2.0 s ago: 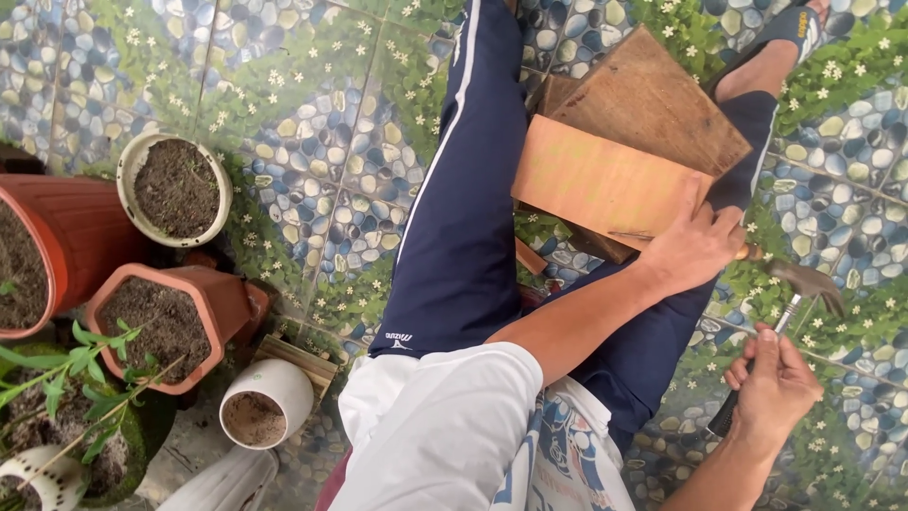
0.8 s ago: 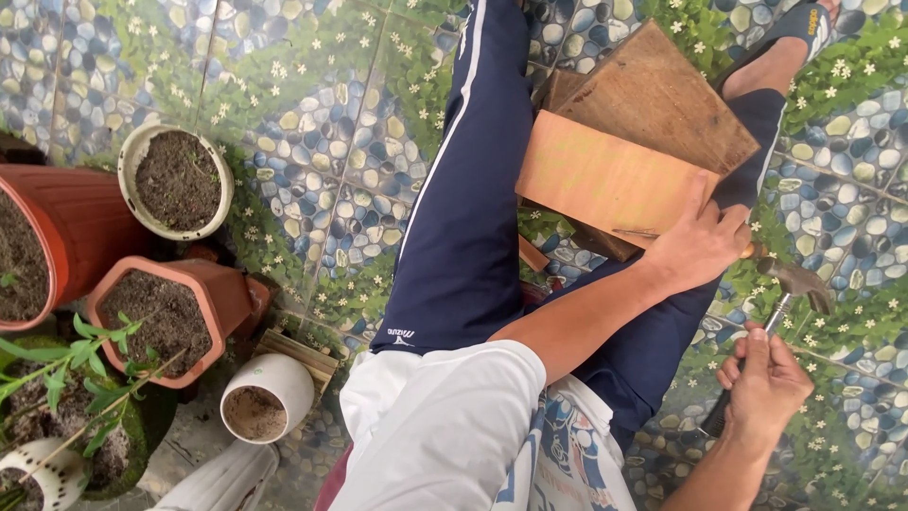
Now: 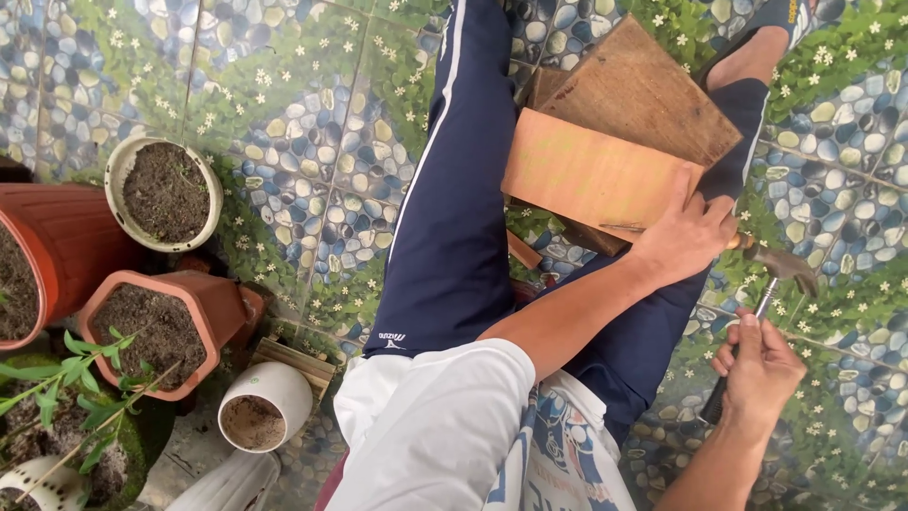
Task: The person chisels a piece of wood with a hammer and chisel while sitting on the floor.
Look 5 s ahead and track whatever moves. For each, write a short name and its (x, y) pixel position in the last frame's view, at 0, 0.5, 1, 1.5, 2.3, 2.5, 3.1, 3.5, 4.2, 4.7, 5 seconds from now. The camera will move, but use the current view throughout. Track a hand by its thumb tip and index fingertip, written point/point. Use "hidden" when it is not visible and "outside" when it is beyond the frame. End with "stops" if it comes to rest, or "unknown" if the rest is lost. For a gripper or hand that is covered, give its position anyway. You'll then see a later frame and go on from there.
claw hammer with black grip: (765, 299) (768, 301) (764, 298) (764, 298) (761, 297) (785, 304) (767, 298) stops
right hand: (747, 317)/(737, 311) (748, 317)/(739, 310) (744, 315)/(733, 311) (746, 313)/(731, 309) (742, 313)/(729, 310) (766, 317)/(749, 313) (752, 317)/(739, 316) (747, 319)/(738, 314) stops

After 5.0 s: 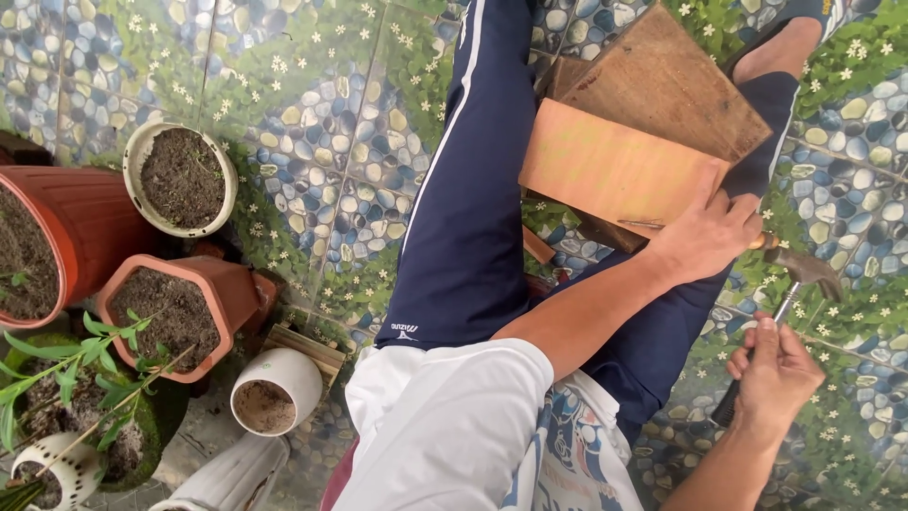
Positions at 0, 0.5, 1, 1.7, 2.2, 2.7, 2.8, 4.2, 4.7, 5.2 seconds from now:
claw hammer with black grip: (786, 302) (786, 305) (787, 305) (785, 307) (786, 314) (788, 316) (780, 318) (788, 337) (792, 334) (786, 324)
wooden-handled chisel: (762, 241) (762, 243) (762, 243) (761, 242) (760, 248) (757, 261) (758, 263) (771, 278) (780, 271) (782, 281)
left hand: (739, 220)/(738, 225) (738, 219)/(738, 230) (736, 223)/(741, 226) (735, 223)/(739, 226) (737, 226)/(739, 230) (738, 240)/(735, 248) (738, 242)/(735, 250) (755, 247)/(739, 270) (766, 239)/(747, 256) (757, 242)/(751, 267)
right hand: (762, 320)/(753, 317) (765, 321)/(752, 318) (765, 322)/(755, 316) (763, 320)/(749, 318) (763, 330)/(751, 326) (767, 331)/(750, 327) (758, 330)/(741, 327) (771, 349)/(748, 344) (774, 344)/(753, 342) (766, 338)/(745, 336)

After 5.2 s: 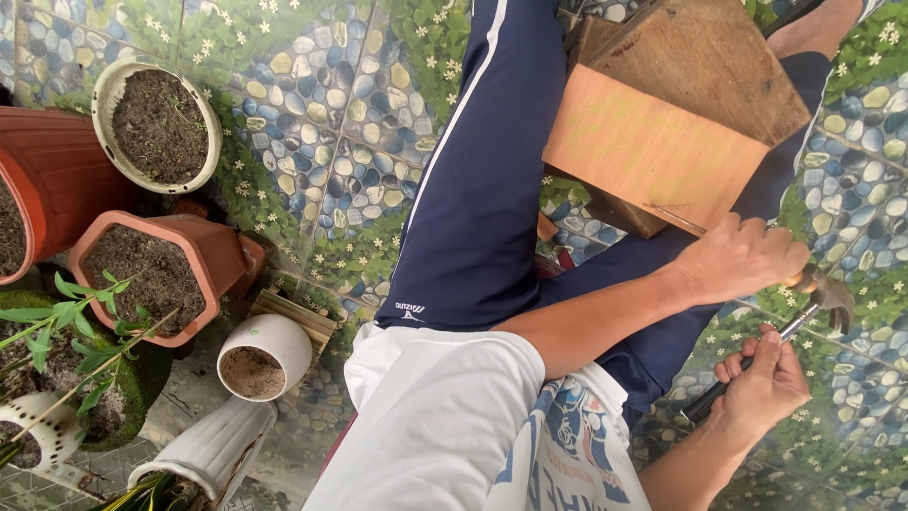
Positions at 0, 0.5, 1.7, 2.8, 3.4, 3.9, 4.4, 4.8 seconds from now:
wooden-handled chisel: (800, 280) (801, 272) (791, 264) (791, 266) (789, 265) (802, 248) (791, 278) (794, 286)
left hand: (779, 237)/(770, 263) (806, 246)/(771, 255) (778, 219)/(757, 256) (776, 223)/(761, 251) (770, 221)/(757, 254) (773, 208)/(768, 240) (783, 236)/(763, 254) (784, 242)/(775, 258)

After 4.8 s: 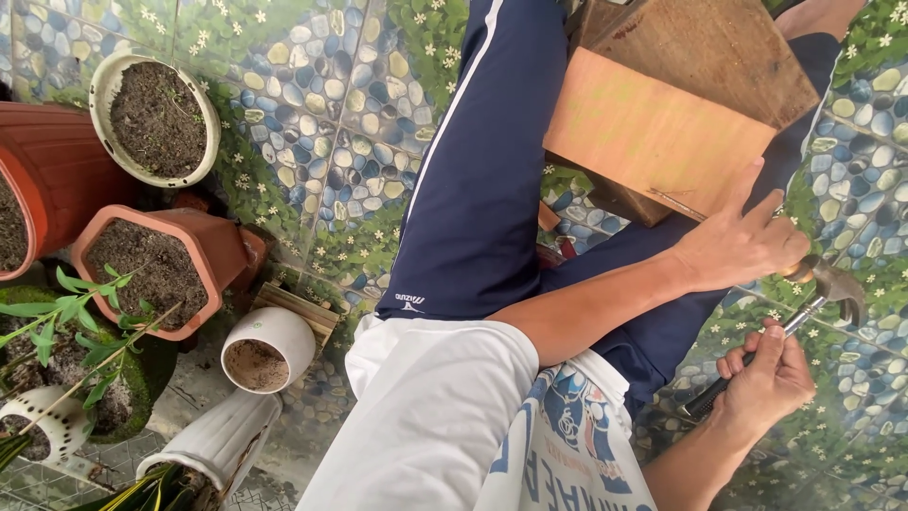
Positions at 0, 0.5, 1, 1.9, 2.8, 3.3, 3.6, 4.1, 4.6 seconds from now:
wooden-handled chisel: (800, 271) (804, 259) (806, 273) (808, 266) (803, 257) stops
left hand: (790, 226)/(781, 243) (797, 218)/(778, 236) (806, 237)/(784, 248) (806, 228)/(786, 242) (784, 215)/(775, 233) (778, 207)/(766, 241) stops

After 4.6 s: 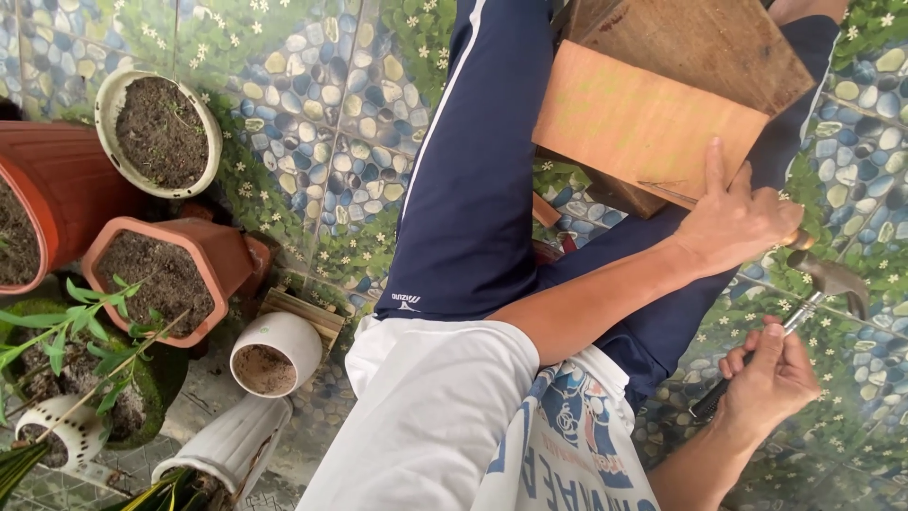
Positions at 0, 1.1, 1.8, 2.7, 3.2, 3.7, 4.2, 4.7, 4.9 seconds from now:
left hand: (774, 196)/(765, 223) (775, 194)/(761, 230) (756, 191)/(758, 216) (778, 203)/(777, 218) (783, 206)/(778, 214) (789, 208)/(778, 214) (781, 211)/(779, 213) (785, 208)/(776, 213) (790, 209)/(770, 215)

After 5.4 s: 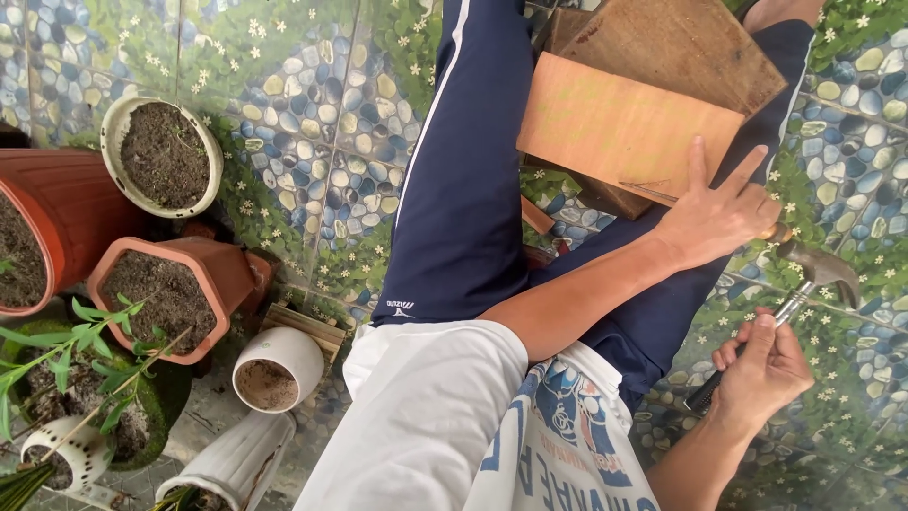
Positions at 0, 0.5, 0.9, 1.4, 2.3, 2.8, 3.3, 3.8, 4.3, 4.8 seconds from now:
claw hammer with black grip: (787, 308) (780, 303) (784, 303) (785, 302) (782, 307) (782, 304) (781, 302) (793, 306) (811, 310) (807, 311)
wooden-handled chisel: (776, 233) (770, 231) (771, 227) (766, 224) (779, 247) (780, 243) (786, 241) (789, 230) (796, 226) (787, 229)
left hand: (763, 200)/(756, 208) (761, 201)/(749, 208) (740, 186)/(745, 209) (740, 184)/(735, 210) (766, 208)/(759, 219) (766, 202)/(754, 219) (782, 208)/(762, 212) (783, 199)/(766, 200) (788, 199)/(768, 201) (775, 198)/(762, 205)
right hand: (768, 317)/(748, 313) (760, 314)/(740, 311) (764, 312)/(743, 308) (765, 312)/(742, 308) (762, 317)/(740, 315) (763, 314)/(741, 309) (761, 312)/(738, 309) (771, 316)/(748, 312) (789, 318)/(762, 318) (784, 319)/(763, 318)

